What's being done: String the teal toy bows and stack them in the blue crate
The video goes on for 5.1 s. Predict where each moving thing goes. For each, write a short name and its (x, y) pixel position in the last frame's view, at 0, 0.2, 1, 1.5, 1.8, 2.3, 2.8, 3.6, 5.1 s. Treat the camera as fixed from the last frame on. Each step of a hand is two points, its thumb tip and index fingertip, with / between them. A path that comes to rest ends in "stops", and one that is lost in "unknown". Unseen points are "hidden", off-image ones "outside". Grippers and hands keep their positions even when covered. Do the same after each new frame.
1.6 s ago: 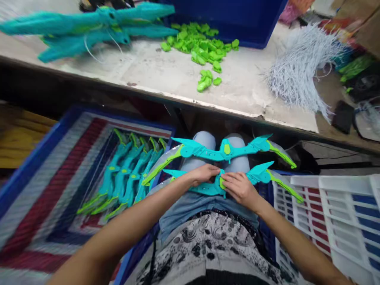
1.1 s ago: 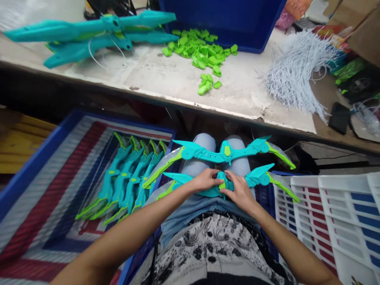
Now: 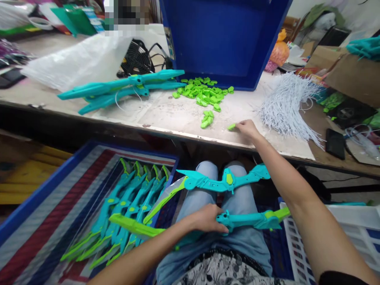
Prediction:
teal toy bow with green tips: (226, 221) (226, 217) (226, 216) (227, 213) (231, 222) (226, 233) stops
teal toy bow with green tips: (229, 180) (229, 180) (229, 180) (229, 180) (229, 180) (229, 180) (228, 179) (231, 177) (224, 174)
small green plastic cap: (232, 126) (234, 128) (227, 222) (226, 225) hidden hidden hidden hidden hidden
small green plastic cap: hidden hidden hidden hidden hidden (206, 115) (215, 138) (232, 179) hidden
left hand: (227, 232)/(222, 224) (228, 221)/(223, 214) (229, 212)/(226, 215) (229, 220)/(224, 215) (227, 233)/(229, 218) (222, 240)/(230, 218) (228, 183)/(225, 173) (234, 174)/(230, 177) (212, 181)/(227, 180)
right hand: (235, 125)/(235, 129) (239, 126)/(239, 126) (227, 230)/(223, 221) (222, 228)/(226, 205) (229, 233)/(226, 215) (202, 124)/(201, 126) (230, 118)/(230, 118) (234, 185)/(230, 179) (300, 127)/(301, 127)

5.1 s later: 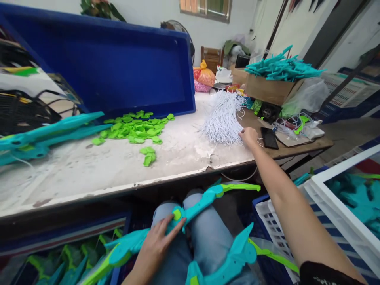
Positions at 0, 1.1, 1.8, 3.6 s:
teal toy bow with green tips: (178, 217) (175, 227) (175, 224) (173, 223)
white bow string: hidden (263, 185) (259, 184) (205, 236)
left hand: (168, 232)/(186, 220) (233, 231)/(235, 219) (250, 214)/(252, 220) unknown
right hand: (240, 133)/(242, 133) (273, 214)/(273, 214) (268, 214)/(266, 216) (280, 225)/(279, 224)

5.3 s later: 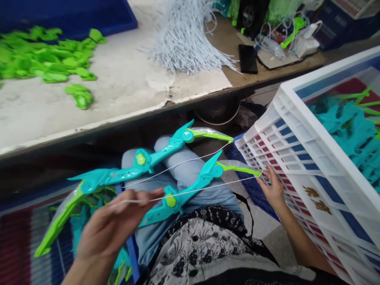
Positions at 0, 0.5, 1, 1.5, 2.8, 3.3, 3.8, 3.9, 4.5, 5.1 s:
teal toy bow with green tips: (171, 202) (153, 213) (163, 198) (142, 209) (142, 212) outside outside outside outside outside
white bow string: (196, 190) (194, 210) (162, 236) (124, 237) (117, 242) (125, 265) (118, 256) (112, 264) outside (110, 276)
left hand: (131, 199)/(124, 214) outside/(99, 259) outside outside outside outside outside outside outside outside
right hand: (258, 177)/(265, 163) (215, 177)/(212, 169) (149, 217)/(135, 211) (138, 212)/(140, 200) (138, 217)/(138, 204) outside outside outside outside outside

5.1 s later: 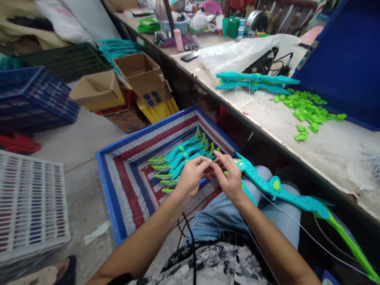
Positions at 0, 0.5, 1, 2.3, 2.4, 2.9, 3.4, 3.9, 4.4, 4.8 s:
teal toy bow with green tips: (254, 203) (262, 221) (268, 236) stops
teal toy bow with green tips: (275, 187) (275, 187) (275, 187) (275, 187) (275, 187) (280, 192) (278, 191) (279, 194) (268, 186) (262, 185)
white bow string: (300, 225) (300, 225) (300, 225) (311, 236) (313, 238) (304, 205) (286, 194) (287, 195) (264, 195) (251, 193)
white bow string: (255, 241) (241, 235) (224, 241) (220, 234) stops
left hand: (215, 161)/(212, 164) (212, 171)/(210, 172) (197, 193)/(200, 195) (246, 175)/(249, 174) (247, 173)/(249, 174) (245, 165)/(240, 168) (228, 146)/(228, 148) (231, 144)/(227, 141) (227, 154)/(223, 152) (224, 157)/(221, 156)
right hand: (215, 164)/(209, 156) (212, 168)/(209, 171) (202, 185)/(202, 189) (260, 210)/(259, 214) (261, 209)/(260, 213) (260, 185)/(255, 173) (266, 185)/(259, 177) (265, 187)/(259, 178) (236, 157)/(231, 152) (224, 152)/(225, 156)

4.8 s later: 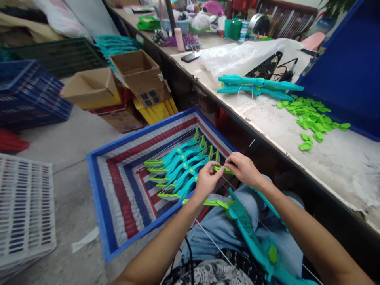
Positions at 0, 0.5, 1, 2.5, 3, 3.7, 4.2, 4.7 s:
teal toy bow with green tips: (270, 256) (270, 256) (270, 256) (270, 256) (270, 256) (270, 256) (273, 255) (267, 238)
teal toy bow with green tips: (267, 202) (276, 213) (279, 215) (282, 218) (287, 221) (294, 225) (281, 216) (276, 210)
white bow string: (258, 219) (214, 166) (221, 179) (227, 189) (244, 205) (271, 233) (272, 229) (306, 208)
white bow string: (221, 252) (221, 252) (221, 252) (221, 252) (221, 252) (221, 252) (254, 277) (270, 253)
left hand: (225, 169)/(222, 167) (221, 158)/(225, 162) (219, 162)/(217, 164) (223, 167)/(222, 168) unknown
right hand: (225, 163)/(227, 167) (224, 163)/(223, 165) (220, 165)/(218, 167) (228, 167)/(225, 171) unknown

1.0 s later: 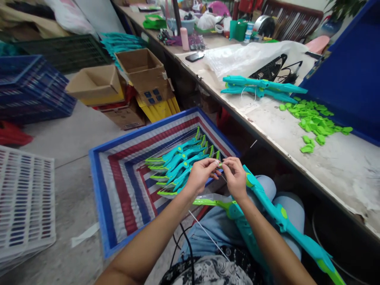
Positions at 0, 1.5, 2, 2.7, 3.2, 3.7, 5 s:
teal toy bow with green tips: (252, 241) (252, 241) (252, 241) (252, 241) (285, 269) (289, 259) (178, 167)
teal toy bow with green tips: (280, 215) (284, 220) (291, 225) (301, 230) (284, 220) (281, 216) (177, 162)
white bow string: (224, 177) (229, 185) (240, 200) (258, 224) (270, 228) (299, 204) (169, 152)
white bow string: (217, 245) (217, 245) (217, 245) (217, 245) (252, 277) (269, 254) (167, 161)
right hand: (223, 165)/(220, 166) (231, 167)/(227, 170) unknown

